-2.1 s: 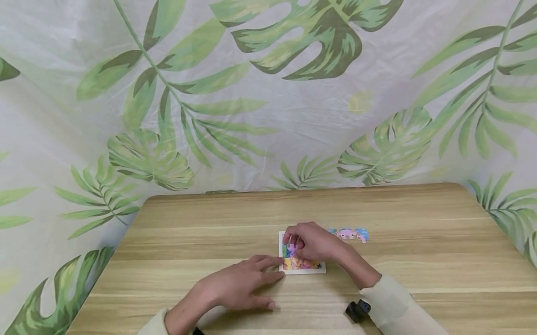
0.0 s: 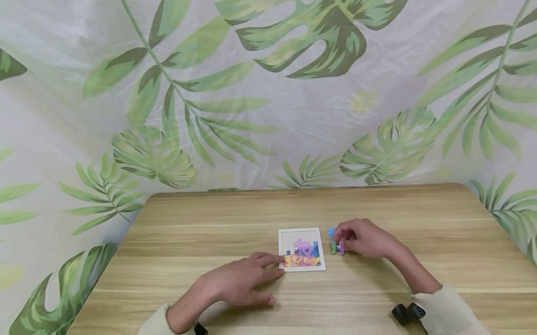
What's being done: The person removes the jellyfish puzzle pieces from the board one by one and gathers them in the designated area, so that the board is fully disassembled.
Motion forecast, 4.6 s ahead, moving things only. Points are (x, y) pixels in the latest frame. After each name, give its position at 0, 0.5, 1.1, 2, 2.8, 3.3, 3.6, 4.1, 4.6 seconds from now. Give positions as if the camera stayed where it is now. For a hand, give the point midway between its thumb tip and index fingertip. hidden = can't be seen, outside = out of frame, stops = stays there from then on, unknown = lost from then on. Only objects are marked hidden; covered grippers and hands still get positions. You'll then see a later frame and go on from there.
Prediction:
right hand: (327, 243) (326, 247) (326, 245) (324, 244) (299, 242) (293, 245) (293, 245) (293, 242) (292, 240)

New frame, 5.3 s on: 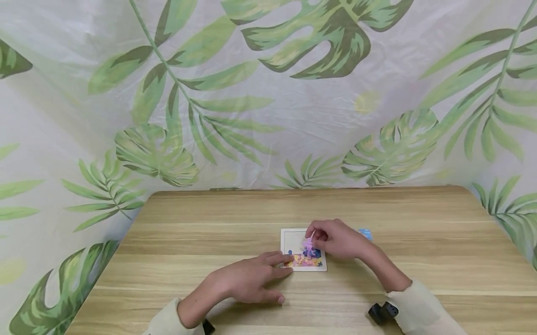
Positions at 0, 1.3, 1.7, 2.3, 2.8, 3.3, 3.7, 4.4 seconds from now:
pink jellyfish center puzzle piece: (310, 248) (346, 249) (356, 248) (355, 247) (354, 248) (353, 247) (352, 247) hidden
right hand: (301, 240) (334, 242) (343, 243) (342, 241) (343, 245) (342, 244) (342, 244) (327, 243)

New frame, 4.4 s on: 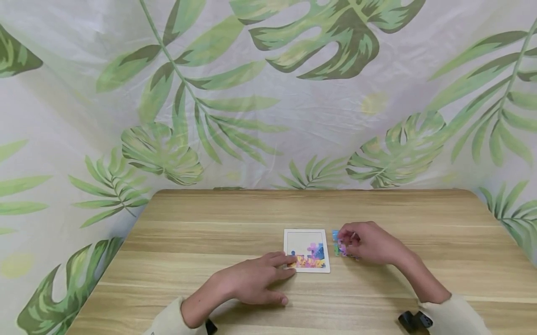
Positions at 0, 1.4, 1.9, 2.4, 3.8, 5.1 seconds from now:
blue and pink puzzle piece: (318, 249) (317, 249) (318, 249) (317, 249) (317, 241) (352, 243)
right hand: (330, 245) (308, 247) (307, 247) (306, 243) (308, 242) (345, 240)

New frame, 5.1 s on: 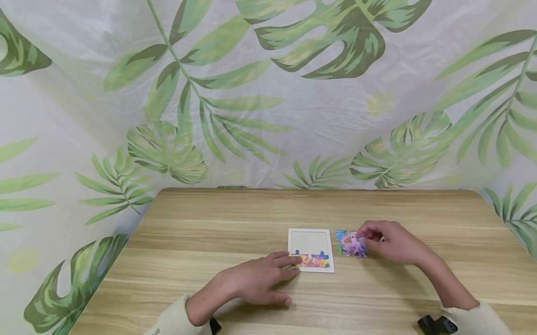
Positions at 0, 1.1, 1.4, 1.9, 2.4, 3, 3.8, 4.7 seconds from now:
blue and pink puzzle piece: (356, 243) (374, 249) stops
right hand: (348, 240) (364, 247) (365, 250) stops

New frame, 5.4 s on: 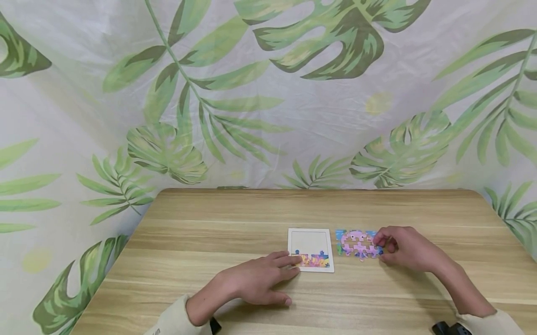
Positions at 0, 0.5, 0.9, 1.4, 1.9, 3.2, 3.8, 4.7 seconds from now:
right hand: (366, 252) (365, 253) (363, 253) (341, 248) (317, 249) (292, 257) (291, 256) (300, 248)

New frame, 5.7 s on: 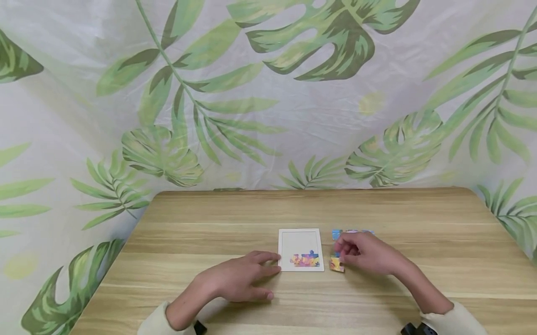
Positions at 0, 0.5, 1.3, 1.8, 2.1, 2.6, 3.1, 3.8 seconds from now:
right hand: (327, 255) (332, 259) (333, 260) (332, 260) (333, 260) (328, 257) (307, 255) (295, 258)

